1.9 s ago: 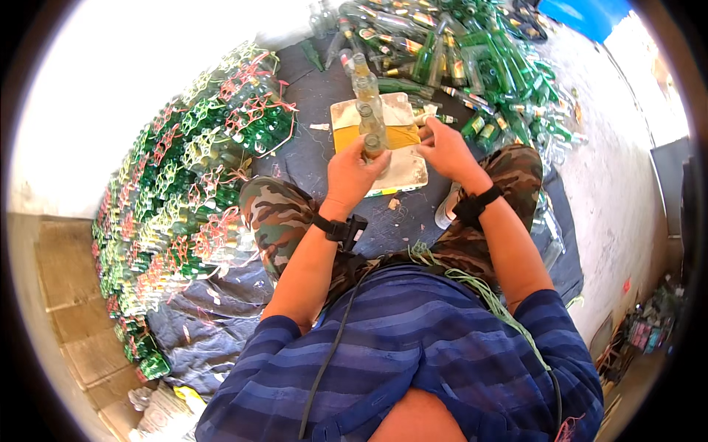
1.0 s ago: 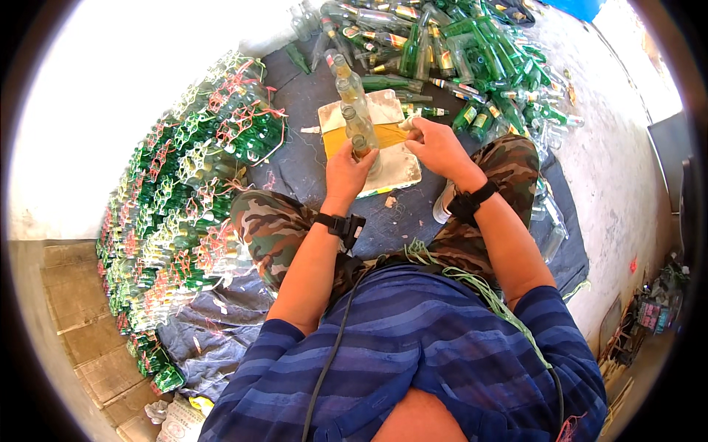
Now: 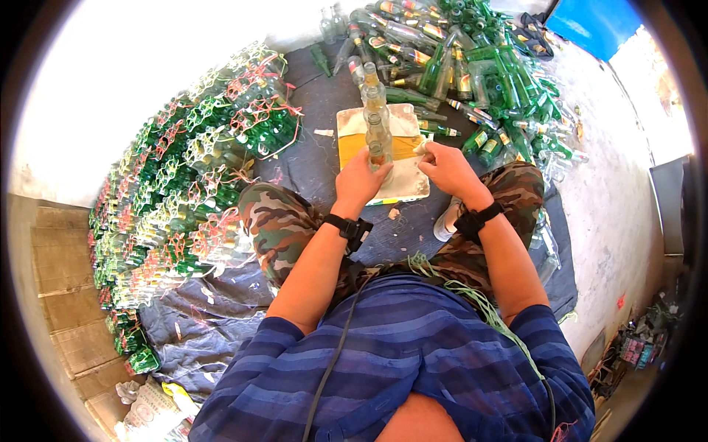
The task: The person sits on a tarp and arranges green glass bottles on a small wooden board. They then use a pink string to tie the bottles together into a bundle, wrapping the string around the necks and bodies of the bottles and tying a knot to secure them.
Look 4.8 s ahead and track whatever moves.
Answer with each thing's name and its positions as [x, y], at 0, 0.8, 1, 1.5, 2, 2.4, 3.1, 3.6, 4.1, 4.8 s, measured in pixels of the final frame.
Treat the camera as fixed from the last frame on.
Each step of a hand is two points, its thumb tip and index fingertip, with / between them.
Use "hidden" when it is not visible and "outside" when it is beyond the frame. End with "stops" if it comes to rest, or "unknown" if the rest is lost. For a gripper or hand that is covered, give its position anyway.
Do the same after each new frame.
clear glass bottle: hidden hidden hidden hidden [518, 275] [518, 275] hidden hidden hidden [568, 154]
small white rag: [421, 147] [438, 132] [463, 119] hidden hidden hidden hidden hidden hidden hidden
left hand: [390, 167]/[373, 157] [383, 203]/[371, 197] [392, 214]/[386, 203] [396, 219]/[390, 209] [392, 223]/[389, 210] [388, 228]/[386, 217] [387, 233]/[384, 226] [388, 224]/[388, 218] [387, 212]/[380, 205] [374, 174]/[377, 158]
right hand: [424, 163]/[423, 153] [435, 148]/[434, 139] [461, 128]/[457, 121] [564, 190]/[563, 185] [489, 284]/[488, 286] [475, 286]/[474, 286] [485, 267]/[488, 267] [488, 259]/[491, 259] [514, 267]/[519, 265] [586, 207]/[575, 207]

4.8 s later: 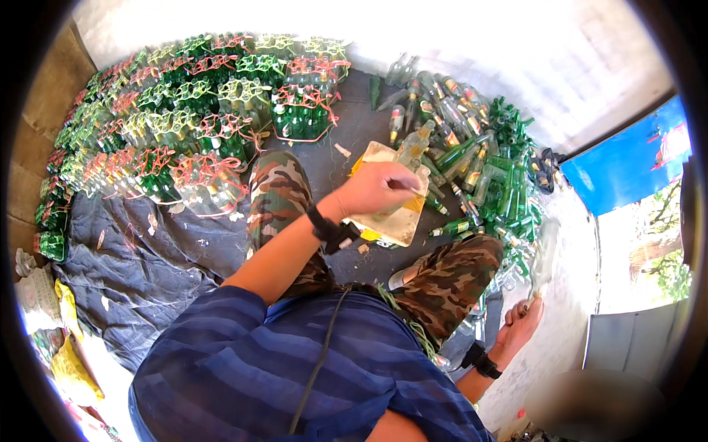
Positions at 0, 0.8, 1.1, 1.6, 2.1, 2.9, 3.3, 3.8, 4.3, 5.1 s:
clear glass bottle: [543, 256] [402, 118] [386, 137] [392, 141] stops
small white rag: hidden [472, 171] [474, 191] [464, 194] [463, 196] [461, 196] [466, 190] [541, 255] hidden hidden
left hand: [410, 201]/[418, 191] [408, 134]/[405, 112] [401, 128]/[394, 115] [403, 136]/[398, 125] [405, 139]/[397, 128] [387, 150]/[384, 130] [374, 127]/[378, 117] [368, 116]/[378, 118] [361, 106]/[367, 105] [346, 126]/[351, 126]
right hand: [540, 299]/[531, 298] [494, 172]/[483, 170] [496, 187]/[485, 195] [482, 187]/[470, 193] [476, 189]/[466, 195] [470, 189]/[464, 194] [479, 183]/[472, 189] [546, 254]/[539, 257] [424, 348]/[427, 349] [392, 356]/[395, 357]

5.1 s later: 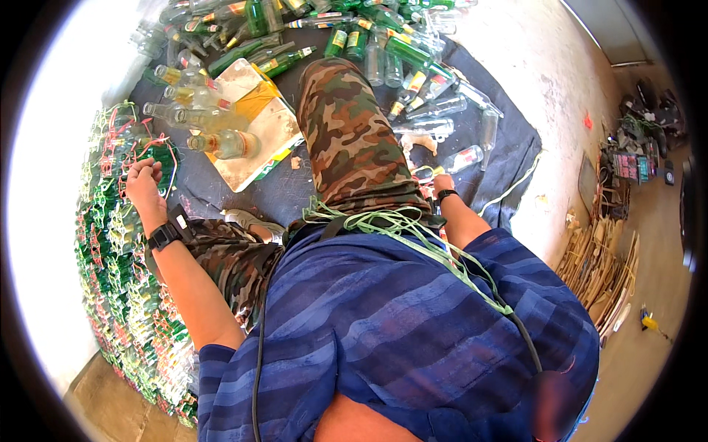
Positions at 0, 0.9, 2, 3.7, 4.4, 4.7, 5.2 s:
clear glass bottle with red and yellow labels: [462, 160] [462, 160] [442, 152] [220, 181] [150, 176] [179, 151] [193, 140]
left hand: [148, 167]/[150, 160] [163, 176]/[167, 170] [153, 172]/[154, 163] [341, 164]/[334, 129] [151, 151]/[138, 144] [183, 132]/[169, 126] [197, 123]/[180, 117]
right hand: [434, 186]/[437, 184] [421, 173]/[420, 171] [461, 144]/[457, 148] [486, 81]/[466, 75] [451, 168]/[455, 176] [451, 166]/[454, 174] [447, 162]/[449, 171]

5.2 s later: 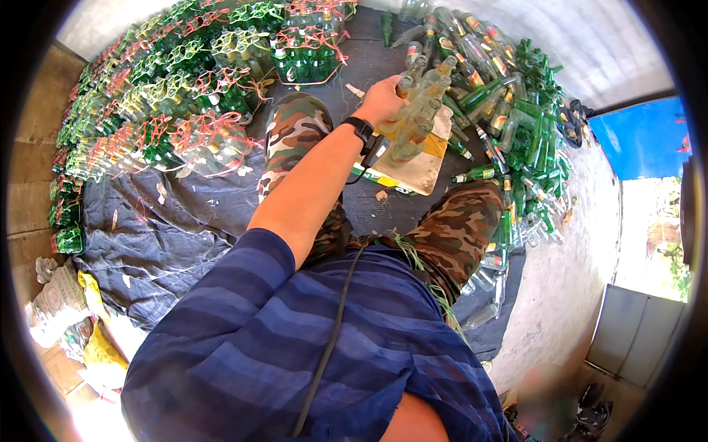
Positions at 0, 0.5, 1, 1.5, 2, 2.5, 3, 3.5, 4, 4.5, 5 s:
clear glass bottle: hidden hidden hidden hidden hidden [463, 278] [463, 278] [463, 278] [463, 278] [470, 283] [477, 287]
left hand: [408, 104]/[405, 85] [411, 102]/[409, 83] [414, 105]/[408, 89] [403, 109]/[396, 83] [374, 81]/[377, 84] [361, 92]/[368, 96] [362, 156]/[362, 158] [361, 170]/[358, 171] [363, 180]/[360, 179] [368, 186]/[367, 184] [375, 174]/[372, 176]
right hand: [447, 306]/[442, 312] [447, 302]/[441, 308] [446, 303]/[440, 310] [441, 306]/[433, 311] [421, 322]/[422, 327] [452, 303]/[453, 303] [444, 281]/[443, 281] [441, 275]/[439, 278] [431, 249]/[441, 249] [441, 260]/[452, 259] [459, 294]/[469, 294]

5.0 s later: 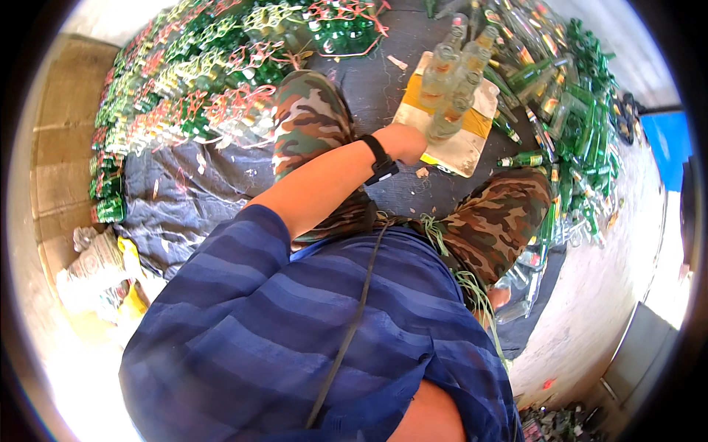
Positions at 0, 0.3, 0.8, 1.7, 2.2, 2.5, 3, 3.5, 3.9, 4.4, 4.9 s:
clear glass bottle: [510, 286] [514, 290] [560, 278] [470, 151] [396, 130] [416, 113] [418, 98] [425, 98] stops
small white rag: hidden hidden hidden [507, 185] [448, 135] [486, 140] [480, 158] [476, 156] stops
left hand: [413, 154]/[410, 155] [414, 151]/[414, 151] [421, 149]/[423, 149] [443, 127]/[453, 112] [432, 160]/[440, 140] [426, 129]/[422, 105] [431, 92]/[428, 80] [440, 94]/[436, 78] [444, 96]/[436, 76] [436, 101]/[433, 81] [424, 104]/[426, 77]
right hand: [492, 289]/[502, 290] [509, 299]/[508, 303] [563, 300]/[558, 300] [511, 198]/[506, 181] [451, 146]/[442, 143] [485, 144]/[477, 138] [477, 157]/[475, 158] [472, 156]/[469, 155] [468, 155]/[466, 155] stops

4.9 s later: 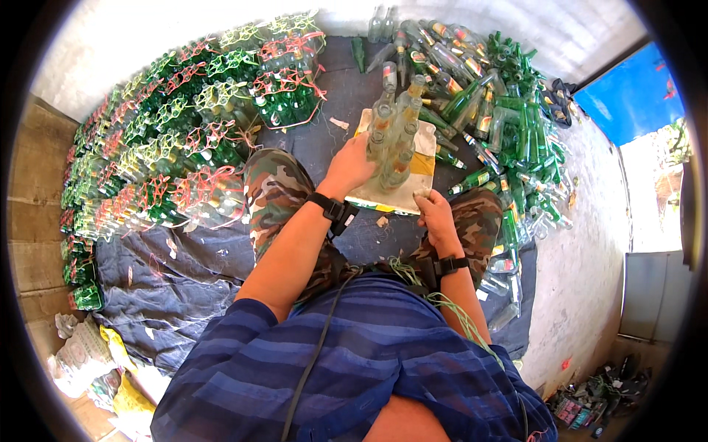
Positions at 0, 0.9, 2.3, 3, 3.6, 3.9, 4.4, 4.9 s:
small white rag: [423, 193] [482, 189] hidden hidden hidden hidden hidden hidden
left hand: [371, 161]/[368, 135] [347, 138]/[355, 135] [350, 189]/[348, 189] [355, 196]/[351, 195] [352, 200]/[349, 198] [348, 203]/[346, 200] [359, 200]/[356, 198] [364, 200]/[365, 198]
right hand: [416, 196]/[414, 196] [479, 192]/[479, 187] [445, 282]/[442, 285] [448, 280]/[447, 279] [454, 269]/[462, 267] [457, 263]/[462, 262] [462, 268]/[462, 269] [461, 293]/[458, 294]

